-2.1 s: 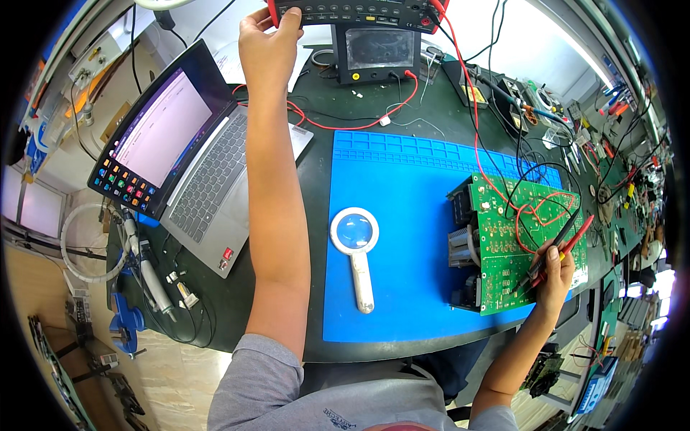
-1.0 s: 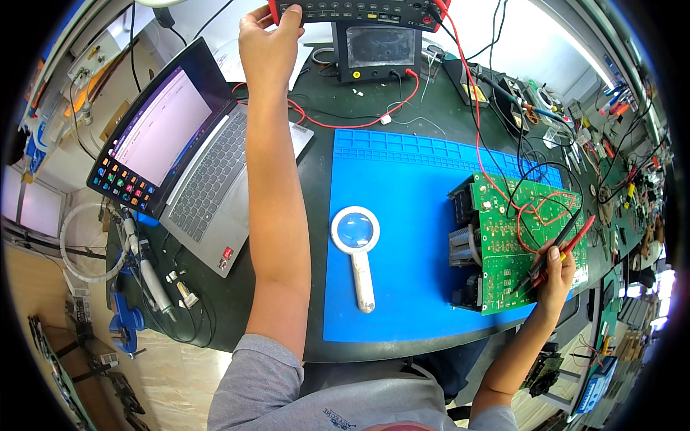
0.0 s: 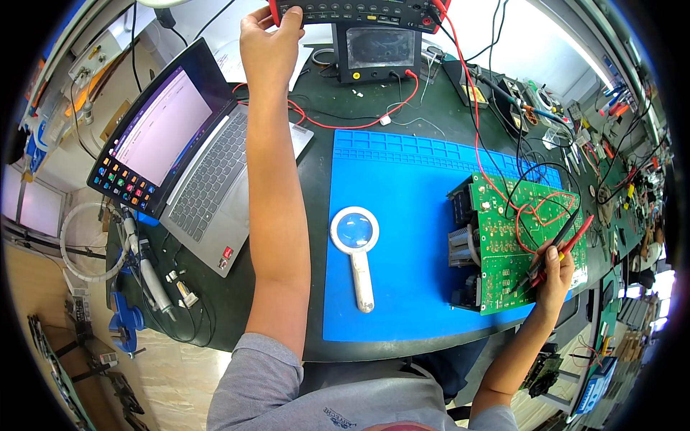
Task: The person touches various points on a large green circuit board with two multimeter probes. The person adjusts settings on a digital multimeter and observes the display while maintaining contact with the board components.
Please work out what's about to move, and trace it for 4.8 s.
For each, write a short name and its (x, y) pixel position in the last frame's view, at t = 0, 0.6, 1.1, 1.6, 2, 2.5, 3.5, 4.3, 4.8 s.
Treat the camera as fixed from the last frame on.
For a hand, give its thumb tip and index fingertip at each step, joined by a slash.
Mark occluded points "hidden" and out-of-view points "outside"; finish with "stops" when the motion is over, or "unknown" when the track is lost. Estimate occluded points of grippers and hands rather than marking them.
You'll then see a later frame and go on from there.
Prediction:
left hand: (301, 7)/(273, 11) (293, 10)/(275, 10) (288, 16)/(274, 10) (305, 21)/(274, 11) (304, 18)/(275, 10) (290, 10)/(275, 10) (288, 12)/(274, 12) (291, 15)/(276, 11) (292, 20)/(276, 11)

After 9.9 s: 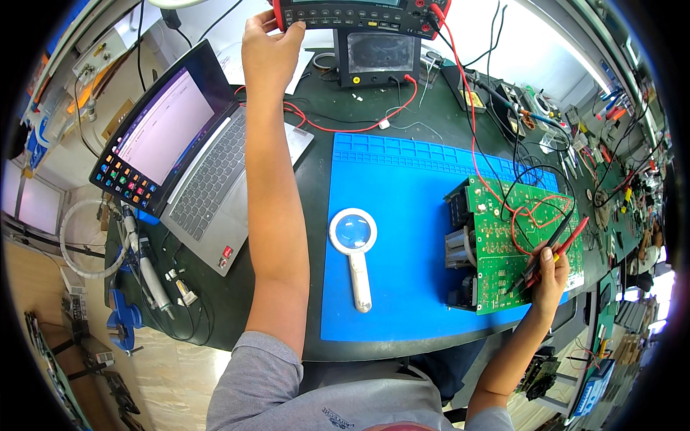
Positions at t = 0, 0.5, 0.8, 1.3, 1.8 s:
left hand: (303, 23)/(277, 15) (306, 24)/(276, 15) (317, 24)/(278, 14) (318, 23)/(276, 16) (326, 25)/(277, 15)

